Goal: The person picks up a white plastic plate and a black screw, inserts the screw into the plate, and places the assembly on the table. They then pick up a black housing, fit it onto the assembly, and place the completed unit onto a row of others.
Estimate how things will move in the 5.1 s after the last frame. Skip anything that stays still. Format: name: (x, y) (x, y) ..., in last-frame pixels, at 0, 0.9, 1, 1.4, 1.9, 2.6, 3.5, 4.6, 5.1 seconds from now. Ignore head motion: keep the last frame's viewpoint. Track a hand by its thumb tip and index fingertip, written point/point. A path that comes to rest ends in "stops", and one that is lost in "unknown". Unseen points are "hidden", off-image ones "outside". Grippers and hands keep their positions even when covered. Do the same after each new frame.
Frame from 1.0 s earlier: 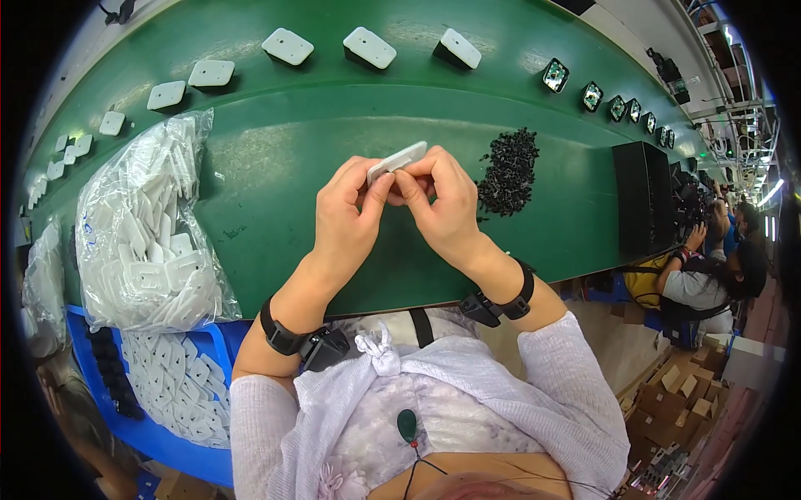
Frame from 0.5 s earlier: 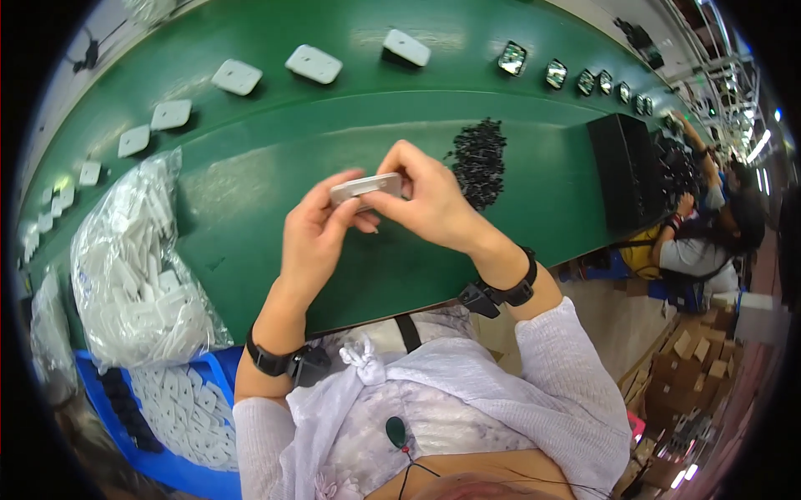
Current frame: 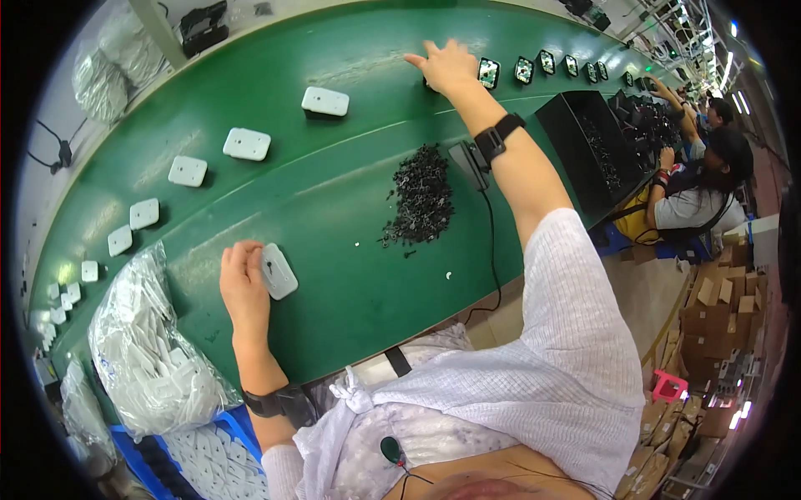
white plastic plate: (277, 271) (290, 278) (289, 278) (287, 278) (282, 279) (343, 122) (331, 116) stops
black housing: (432, 81) (280, 274) (272, 297) (270, 295) (251, 281) (319, 117) (329, 125) stops
white plastic plate: hidden hidden hidden hidden hidden hidden (258, 276) (298, 280) (297, 260)
left hand: (252, 250)/(255, 248) (275, 295)/(255, 257) (269, 302)/(264, 264) (274, 306)/(277, 269) (292, 286)/(278, 266) (168, 341)/(155, 346) (236, 285)/(226, 260) (301, 283)/(288, 261) (290, 254)/(280, 248)
right hand: (401, 57)/(430, 39) (320, 258)/(295, 234) (310, 276)/(283, 258) (315, 278)/(288, 266) (287, 261)/(272, 230) (364, 96)/(357, 72) (403, 144)/(401, 136) (397, 149)/(390, 139) (382, 177)/(385, 169)

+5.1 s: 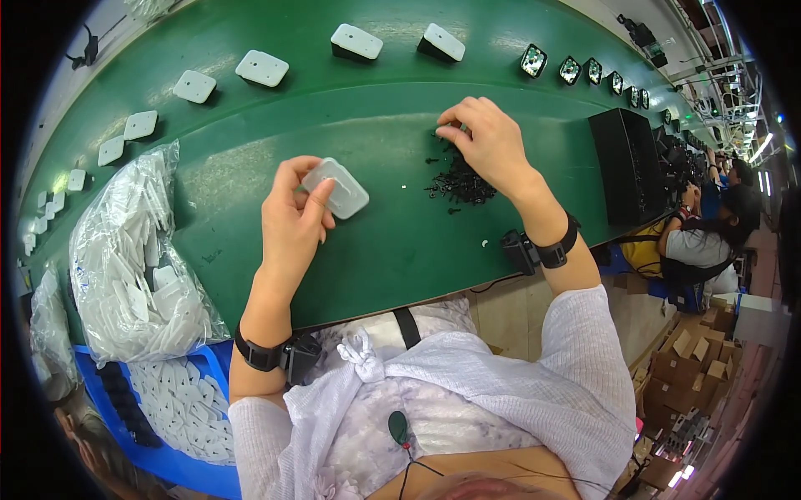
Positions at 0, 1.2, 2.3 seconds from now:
white plastic plate: (337, 187) (339, 206) (379, 202)
left hand: (330, 179)/(320, 171) (322, 201)/(333, 194) (380, 202)/(376, 189)
right hand: (444, 128)/(449, 122) (458, 177)/(455, 162) (385, 193)/(388, 172)

